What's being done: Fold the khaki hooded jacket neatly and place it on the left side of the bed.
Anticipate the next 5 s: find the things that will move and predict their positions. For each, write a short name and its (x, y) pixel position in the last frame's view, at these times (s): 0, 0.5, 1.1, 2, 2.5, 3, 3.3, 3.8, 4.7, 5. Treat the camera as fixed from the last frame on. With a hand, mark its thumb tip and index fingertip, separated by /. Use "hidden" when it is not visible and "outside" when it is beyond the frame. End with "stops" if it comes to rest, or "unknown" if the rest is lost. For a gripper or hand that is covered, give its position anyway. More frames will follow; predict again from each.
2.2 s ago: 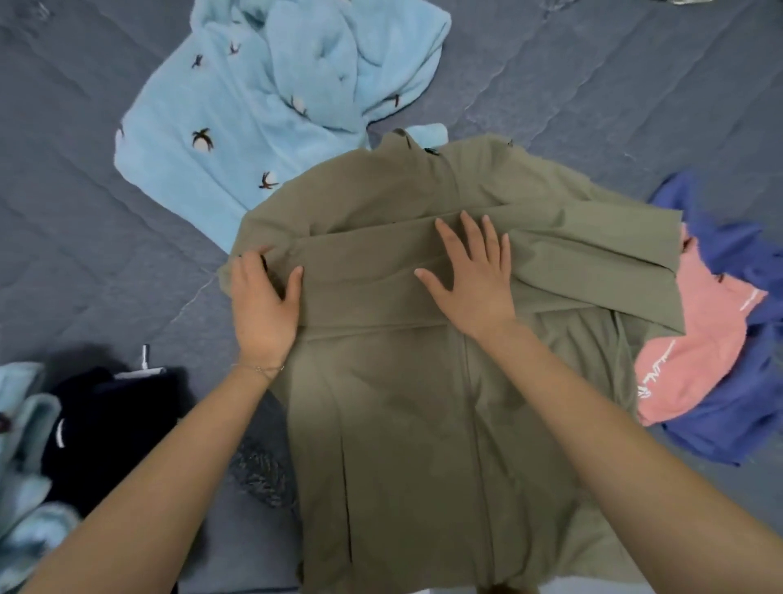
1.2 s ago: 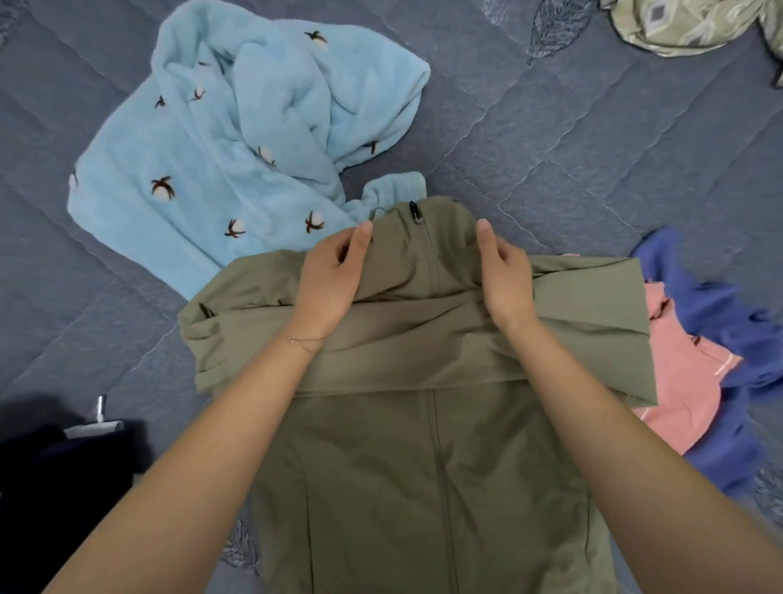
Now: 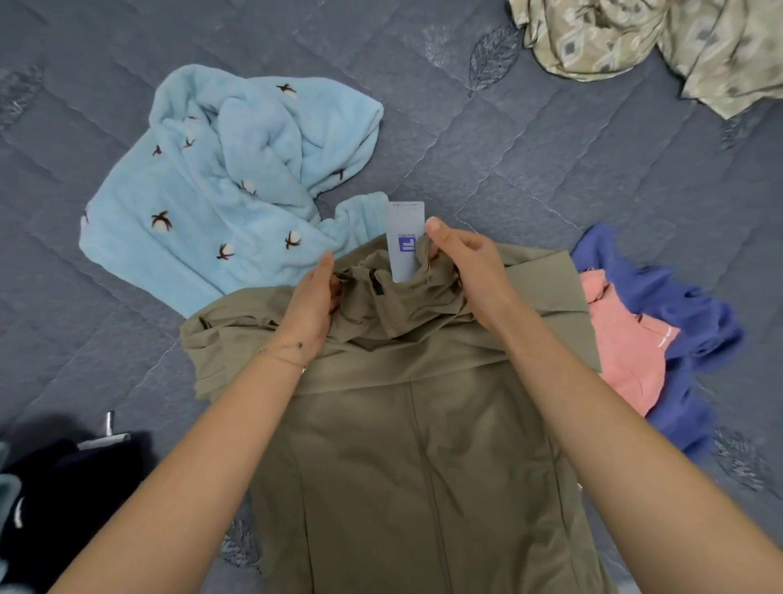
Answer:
khaki hooded jacket: (406, 398) (408, 397) (405, 393) (396, 387) (396, 388) (400, 394) (400, 393) (402, 387) (413, 432) (410, 428)
left hand: (330, 251)/(356, 270) (351, 225)/(352, 215) (350, 276)/(331, 254) (301, 202)/(318, 192) (287, 221)/(298, 224) (339, 240)/(313, 250) (359, 257)/(316, 241) (381, 217)/(363, 216) (393, 408)/(372, 374) (394, 413)/(387, 383)
right hand: (418, 225)/(427, 262) (428, 255)/(456, 231) (412, 289)/(444, 257) (412, 242)/(417, 231) (405, 231)/(427, 252) (393, 262)/(434, 230) (384, 286)/(410, 253) (397, 237)/(396, 214) (420, 408)/(419, 348) (417, 417)/(417, 370)

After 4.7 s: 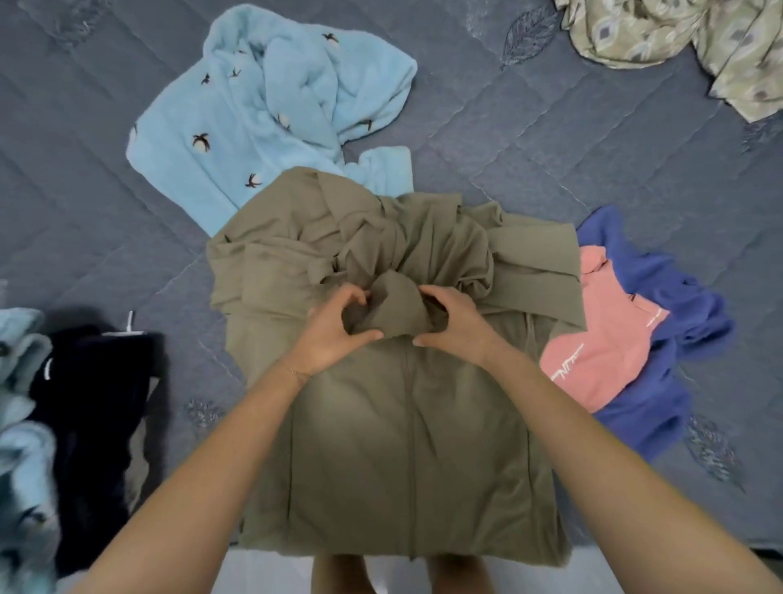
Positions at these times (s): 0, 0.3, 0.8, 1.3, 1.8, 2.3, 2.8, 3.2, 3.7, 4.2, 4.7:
khaki hooded jacket: (401, 361) (399, 363) (397, 383) (405, 385) (400, 393) (394, 405) (372, 405) (371, 344) (384, 294) (371, 258) (381, 263)
left hand: (386, 331)/(371, 304) (387, 346)/(385, 321) (375, 437)/(371, 403) (329, 527)/(309, 483) (311, 530)/(265, 491) (281, 542)/(278, 547) (294, 504)/(295, 495) (288, 375)/(283, 361) (238, 242)/(239, 231) (230, 164)/(230, 160) (353, 222)/(360, 202)
right hand: (411, 343)/(418, 291) (407, 352)/(414, 313) (414, 431)/(432, 388) (474, 519)/(500, 473) (487, 516)/(548, 471) (487, 530)/(510, 519) (425, 476)/(432, 462) (462, 350)/(462, 344) (513, 219)/(512, 225) (511, 180)/(514, 184) (459, 227)/(478, 212)

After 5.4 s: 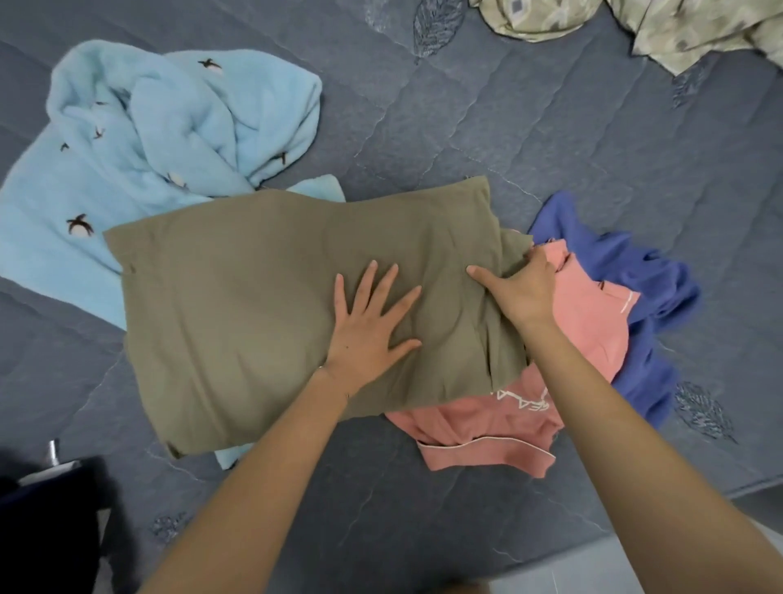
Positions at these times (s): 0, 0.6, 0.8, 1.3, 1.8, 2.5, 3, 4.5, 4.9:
khaki hooded jacket: (321, 312) (316, 313) (308, 316) (297, 323) (159, 347) (148, 358) (163, 350) (240, 417) (244, 424)
left hand: (417, 339)/(411, 292) (379, 329)/(364, 294) (374, 337)/(362, 298) (369, 352)/(361, 318) (179, 288)/(214, 282) (109, 334)/(55, 313) (188, 365)/(127, 334) (199, 434)/(176, 421) (212, 445)/(194, 434)
right hand: (465, 268)/(528, 250) (468, 272)/(475, 247) (469, 281)/(480, 275) (432, 308)/(455, 271) (183, 355)/(205, 292) (210, 354)/(215, 286) (224, 321)/(247, 236) (312, 418)/(407, 373) (296, 417)/(341, 363)

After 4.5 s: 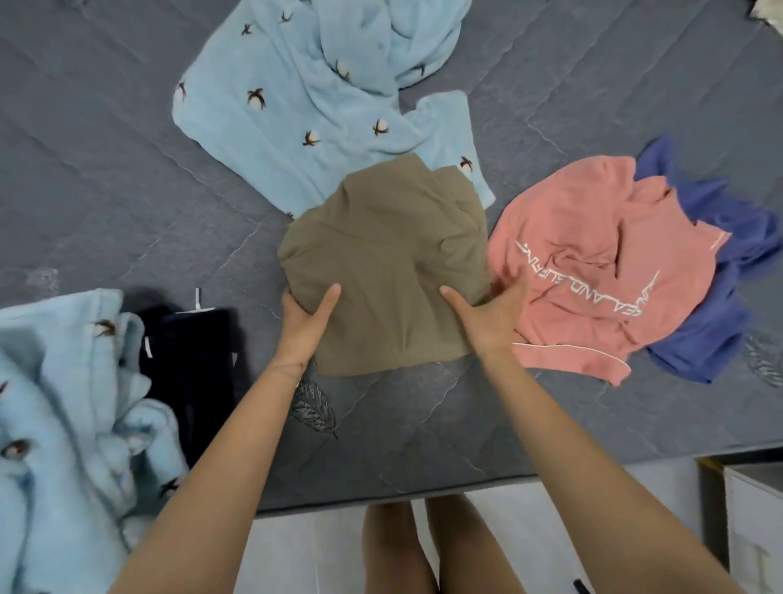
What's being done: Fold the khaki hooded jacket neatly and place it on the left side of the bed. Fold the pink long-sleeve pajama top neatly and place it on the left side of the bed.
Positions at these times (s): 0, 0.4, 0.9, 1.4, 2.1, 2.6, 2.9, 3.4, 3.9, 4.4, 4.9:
khaki hooded jacket: (385, 269) (383, 273) (397, 323) (344, 394) outside (48, 417) (61, 412) outside outside stops
left hand: (339, 287)/(309, 283) (344, 302)/(330, 290) (322, 341)/(298, 313) outside unknown
right hand: (436, 288)/(515, 269) (419, 288)/(450, 259) (463, 336)/(465, 321) (467, 528)/(469, 479) unknown

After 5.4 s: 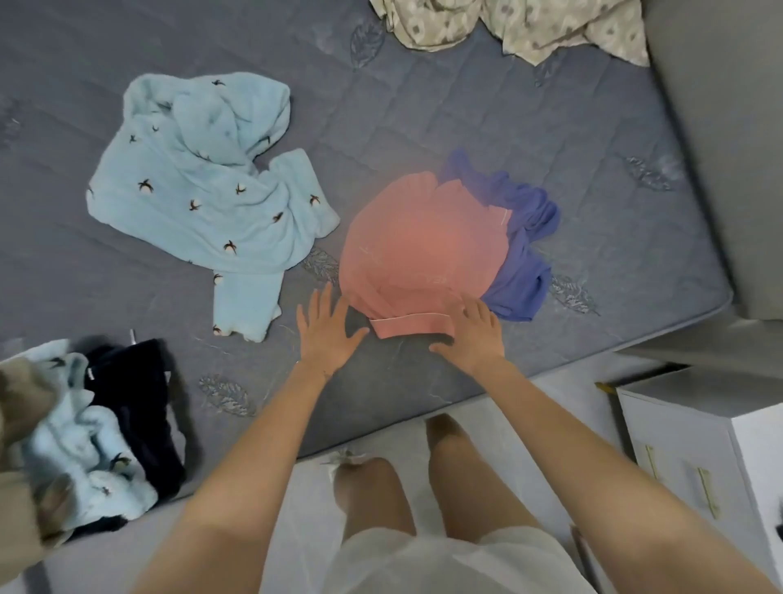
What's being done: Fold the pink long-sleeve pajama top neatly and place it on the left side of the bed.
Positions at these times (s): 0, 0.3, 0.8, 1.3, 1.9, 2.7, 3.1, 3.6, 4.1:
pink long-sleeve pajama top: (422, 254) (422, 254) (420, 252) (401, 275) (364, 276) (398, 309) (410, 332) (389, 296) (358, 281)
left hand: (366, 325)/(345, 288) (374, 316)/(369, 289) (370, 305)/(371, 303) (328, 255)/(330, 270) (286, 311)/(264, 247) outside/(51, 354) unknown
right hand: (432, 342)/(452, 295) (451, 334)/(452, 292) (460, 334)/(451, 320) (438, 223)/(432, 237) outside/(481, 55) outside/(575, 9) outside/(716, 102) unknown

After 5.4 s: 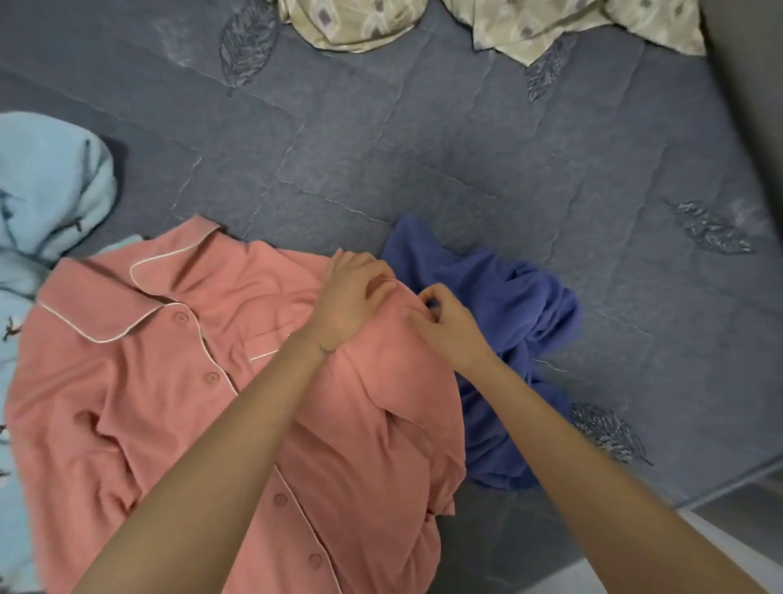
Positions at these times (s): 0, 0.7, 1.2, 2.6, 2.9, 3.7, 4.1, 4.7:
pink long-sleeve pajama top: (251, 423) (309, 415) (303, 414) (202, 489) (186, 500) (59, 590) outside outside
left hand: (386, 283)/(387, 287) (385, 234)/(383, 243) (403, 244)/(399, 215) (29, 479)/(48, 492) (52, 499)/(57, 510) outside outside outside
right hand: (406, 311)/(415, 309) (561, 271)/(594, 283) (575, 281)/(578, 239) (90, 461)/(58, 406) outside outside outside outside

